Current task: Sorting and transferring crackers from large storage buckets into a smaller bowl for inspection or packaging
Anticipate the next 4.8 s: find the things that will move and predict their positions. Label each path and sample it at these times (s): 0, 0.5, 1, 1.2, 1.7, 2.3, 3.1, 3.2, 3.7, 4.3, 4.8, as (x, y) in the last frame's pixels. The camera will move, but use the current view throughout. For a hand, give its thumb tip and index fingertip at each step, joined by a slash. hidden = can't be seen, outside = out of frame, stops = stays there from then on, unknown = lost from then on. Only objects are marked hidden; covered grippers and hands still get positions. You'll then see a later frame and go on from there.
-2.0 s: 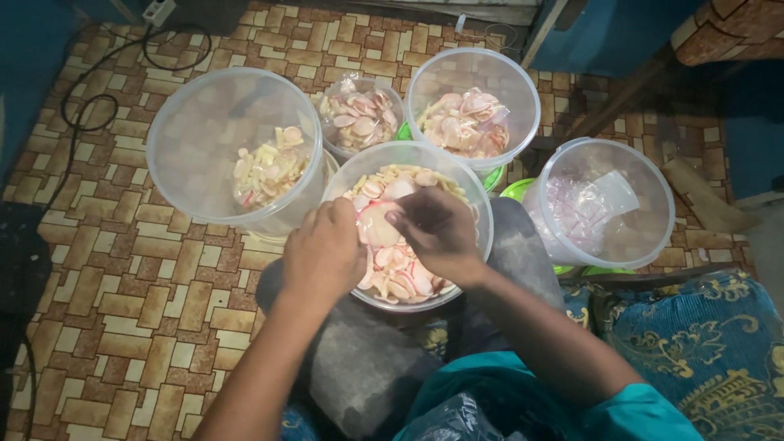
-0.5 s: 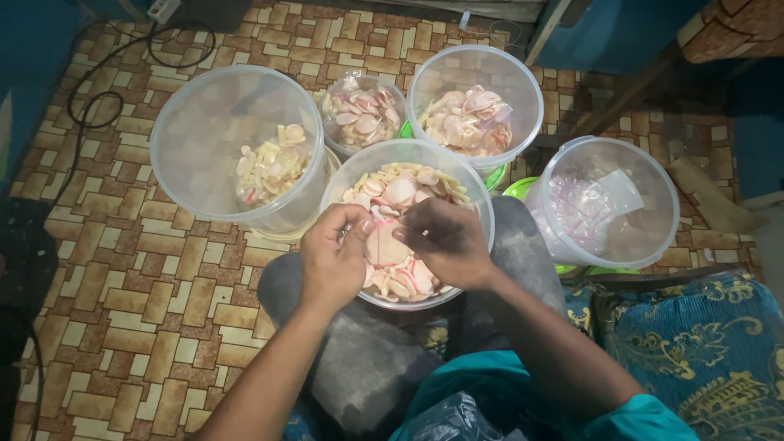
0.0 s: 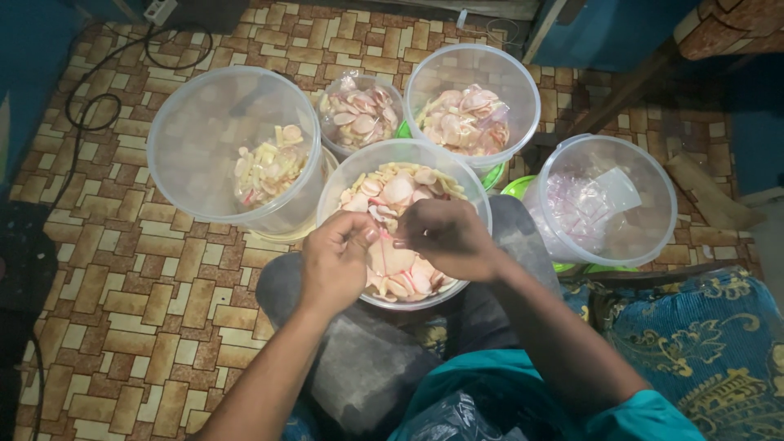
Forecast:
small clear plastic bag with round pink-edged cracker: (387, 250) (398, 255) (389, 247) (388, 237) (393, 249) (393, 253) (391, 252) (392, 252) (394, 202) (397, 204) (396, 197)
left hand: (374, 229)/(376, 235) (382, 233)/(384, 240) (393, 228)/(386, 217) (380, 217)/(374, 208) (390, 229)/(386, 225) (372, 231)/(374, 236) (374, 235)/(376, 239) (377, 242)/(377, 244) (385, 232)/(364, 212) (376, 218)/(377, 219) (389, 237)/(388, 239)
right hand: (396, 239)/(403, 245) (407, 241)/(395, 241) (392, 225)/(398, 212) (401, 224)/(400, 213) (409, 238)/(407, 245) (407, 238)/(408, 248) (402, 242)/(400, 235) (399, 246)/(402, 245) (411, 207)/(422, 201) (400, 216)/(414, 215) (389, 211)/(408, 188)

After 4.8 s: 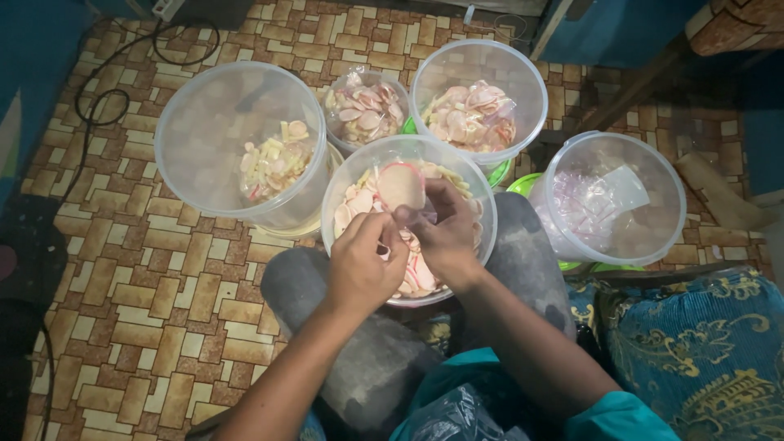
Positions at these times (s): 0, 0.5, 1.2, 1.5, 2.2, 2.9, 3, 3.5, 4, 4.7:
small clear plastic bag with round pink-edged cracker: (401, 194) (388, 212) (384, 221) (381, 223) (319, 193) (325, 198) (324, 196) (311, 193) (314, 194) (319, 198)
left hand: (393, 234)/(392, 236) (383, 214)/(346, 174) (376, 204)/(372, 197) (377, 205)/(368, 190) (302, 184)/(298, 176) (313, 195)/(313, 177) (312, 193)/(312, 175) (297, 180)/(297, 173) (300, 181)/(300, 175) (307, 188)/(309, 179)
right hand: (393, 208)/(413, 185) (394, 221)/(404, 209) (385, 230)/(397, 197) (387, 229)/(403, 188) (428, 237)/(416, 237) (411, 224)/(416, 220) (398, 201)/(402, 197) (382, 188)/(383, 176) (388, 185)/(383, 179) (392, 202)/(389, 194)

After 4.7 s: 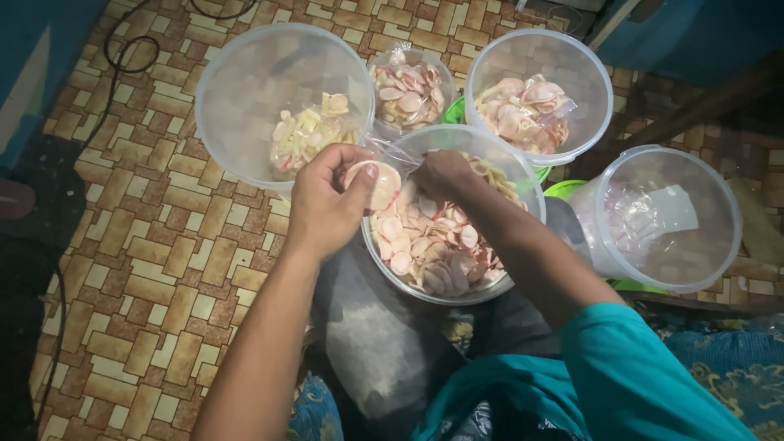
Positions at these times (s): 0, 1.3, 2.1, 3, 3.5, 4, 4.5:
small clear plastic bag with round pink-edged cracker: (377, 180) (406, 203) (410, 205) (415, 207) (412, 208) (421, 215) (413, 210)
pale yellow stick cracker: hidden (455, 159) (428, 196) (428, 214) (423, 213) (427, 220) (427, 203)
left hand: (366, 168)/(368, 158) (405, 202)/(408, 179) (412, 188)/(415, 182) (425, 196)/(418, 169) (420, 192)/(418, 176) (428, 193)/(429, 190) (421, 179)/(411, 165)
right hand: (429, 190)/(427, 180) (453, 169)/(475, 146) (438, 195)/(436, 175) (432, 200)/(431, 180) (431, 198)/(430, 176) (443, 211)/(441, 203) (428, 214)/(433, 184)

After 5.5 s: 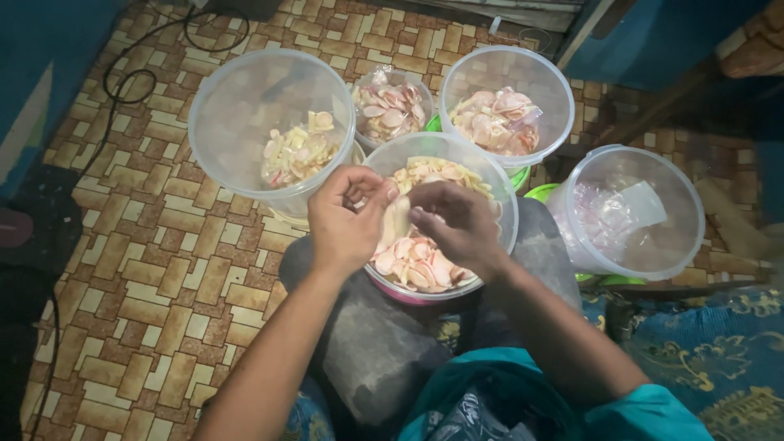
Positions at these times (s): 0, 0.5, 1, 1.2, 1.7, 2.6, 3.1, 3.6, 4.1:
small clear plastic bag with round pink-edged cracker: (392, 217) (390, 226) (409, 215) (412, 211) (403, 203) (399, 182) (394, 187) (397, 200) (399, 200)
pale yellow stick cracker: (399, 217) (394, 228) (414, 213) (419, 208) hidden hidden (414, 201) (402, 216) (408, 219)
left hand: (391, 185)/(377, 177) (383, 182)/(376, 180) (421, 220)/(418, 200) (411, 217)/(417, 202) (402, 218)/(401, 212) (408, 210)/(411, 206) (390, 198)/(381, 191) (400, 202)/(384, 185) (393, 210)/(384, 205)
right hand: (407, 210)/(406, 198) (406, 227)/(403, 204) (427, 206)/(433, 191) (427, 205)/(434, 193) (417, 213)/(424, 205) (422, 210)/(427, 192) (425, 213)/(435, 198) (415, 214)/(417, 205) (415, 214)/(420, 206)

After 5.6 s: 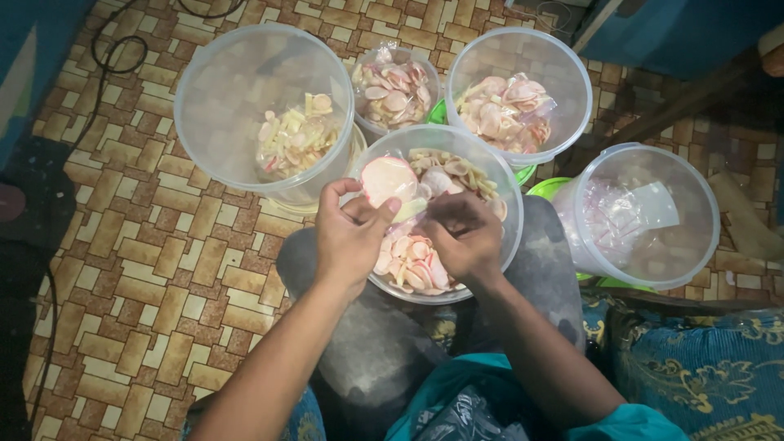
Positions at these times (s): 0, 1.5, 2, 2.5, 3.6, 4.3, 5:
small clear plastic bag with round pink-edged cracker: (392, 189) (380, 201) (387, 197) (384, 196) (399, 183) (399, 186) (406, 186)
left hand: (394, 202)/(360, 188) (404, 220)/(349, 164) (402, 209)/(379, 166) (393, 209)/(370, 161) (397, 219)/(361, 169) (403, 220)/(369, 180) (400, 222)/(375, 183)
right hand: (425, 216)/(430, 201) (426, 208)/(425, 201) (420, 209)/(430, 188) (438, 186)/(429, 190) (419, 218)/(421, 216) (418, 219)/(420, 217) (425, 221)/(426, 218)

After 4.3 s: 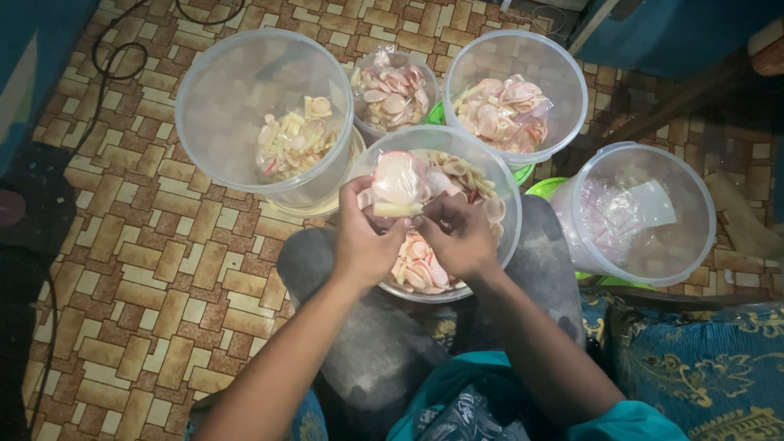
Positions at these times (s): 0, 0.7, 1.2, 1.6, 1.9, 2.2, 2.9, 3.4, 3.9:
small clear plastic bag with round pink-edged cracker: (398, 185) (405, 185) (404, 185) (408, 195) (409, 185) (409, 186) (411, 186) (425, 192) (406, 179)
pale yellow stick cracker: (397, 209) (401, 208) (398, 207) (398, 209) (403, 206) (403, 208) (409, 209) (424, 216) (415, 201)
left hand: (403, 218)/(368, 179) (399, 221)/(374, 183) (403, 221)/(371, 186) (397, 219)/(373, 184) (387, 215)/(367, 184) (384, 213)/(363, 180) (381, 217)/(359, 186) (398, 225)/(372, 196) (396, 224)/(368, 199)

